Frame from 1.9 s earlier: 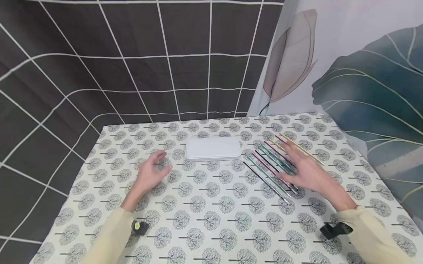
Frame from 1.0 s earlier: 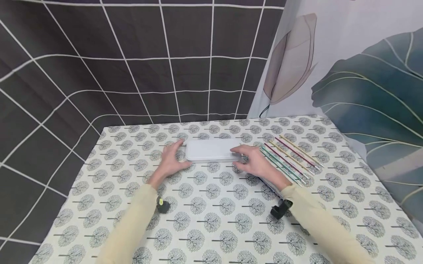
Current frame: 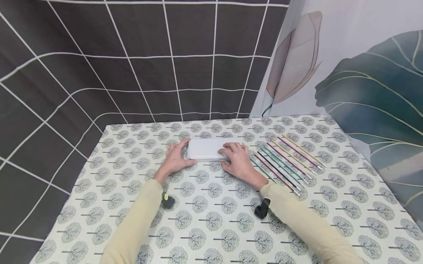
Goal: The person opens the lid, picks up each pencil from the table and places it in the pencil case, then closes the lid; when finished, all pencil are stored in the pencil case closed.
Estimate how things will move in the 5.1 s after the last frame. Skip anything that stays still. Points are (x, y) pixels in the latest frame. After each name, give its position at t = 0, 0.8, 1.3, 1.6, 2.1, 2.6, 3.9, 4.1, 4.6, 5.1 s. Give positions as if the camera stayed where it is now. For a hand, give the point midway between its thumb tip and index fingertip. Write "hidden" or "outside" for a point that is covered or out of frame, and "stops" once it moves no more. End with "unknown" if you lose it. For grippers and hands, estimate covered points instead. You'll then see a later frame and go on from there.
right hand: (223, 158) (221, 156) (220, 155) (222, 154) (222, 150) (221, 141) (229, 127) (230, 125) (234, 122) (237, 118)

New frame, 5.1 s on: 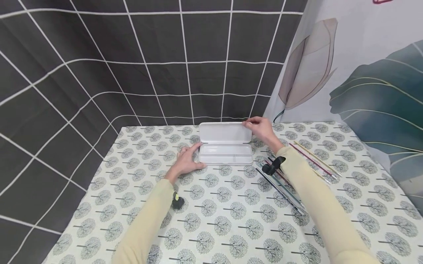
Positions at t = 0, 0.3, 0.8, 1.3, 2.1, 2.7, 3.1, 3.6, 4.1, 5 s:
right hand: (248, 123) (249, 122) (250, 124) (267, 132) (297, 183) (298, 199) (298, 201) stops

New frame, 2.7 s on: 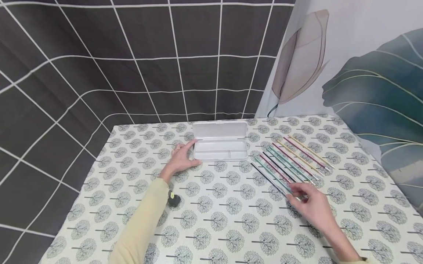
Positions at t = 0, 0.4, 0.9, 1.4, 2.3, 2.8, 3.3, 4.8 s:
black striped pencil: (274, 184) (274, 184) (274, 184) (274, 184) (274, 182) (270, 175) (259, 163) (226, 148)
right hand: (292, 193) (292, 195) (291, 198) (289, 198) (290, 197) (289, 190) (278, 175) (243, 149)

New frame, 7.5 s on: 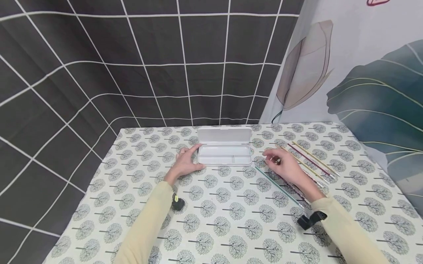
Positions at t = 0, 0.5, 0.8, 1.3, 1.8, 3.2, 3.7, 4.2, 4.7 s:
right hand: (269, 160) (285, 174) (290, 185) (296, 194) (296, 197) (293, 200) (294, 200) (296, 200) (296, 195)

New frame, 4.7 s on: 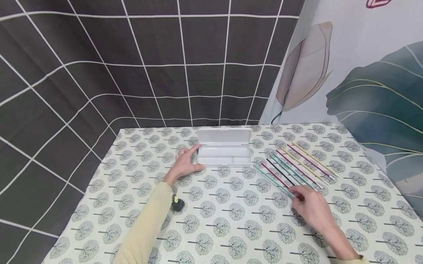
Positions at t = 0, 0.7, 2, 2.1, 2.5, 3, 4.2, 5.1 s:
green striped pencil: (277, 183) (268, 171) (244, 155) (243, 154) (238, 154) (233, 152) (226, 152) (224, 155)
right hand: (296, 196) (288, 182) (265, 160) (264, 159) (258, 156) (253, 154) (244, 152) (240, 154)

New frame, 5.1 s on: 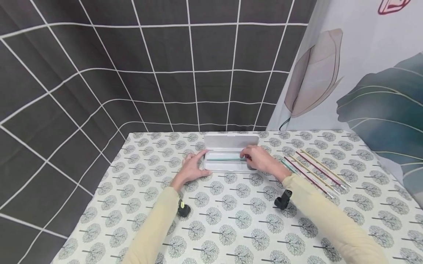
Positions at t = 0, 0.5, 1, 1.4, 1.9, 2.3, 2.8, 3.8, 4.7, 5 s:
red striped pencil: (293, 192) (293, 192) (293, 192) (293, 192) (293, 192) (293, 192) (292, 191) (293, 190) (280, 178) (270, 173)
right hand: (247, 159) (248, 157) (279, 161) (302, 186) (307, 202) (308, 205) (307, 205) (309, 203) (296, 189) (287, 183)

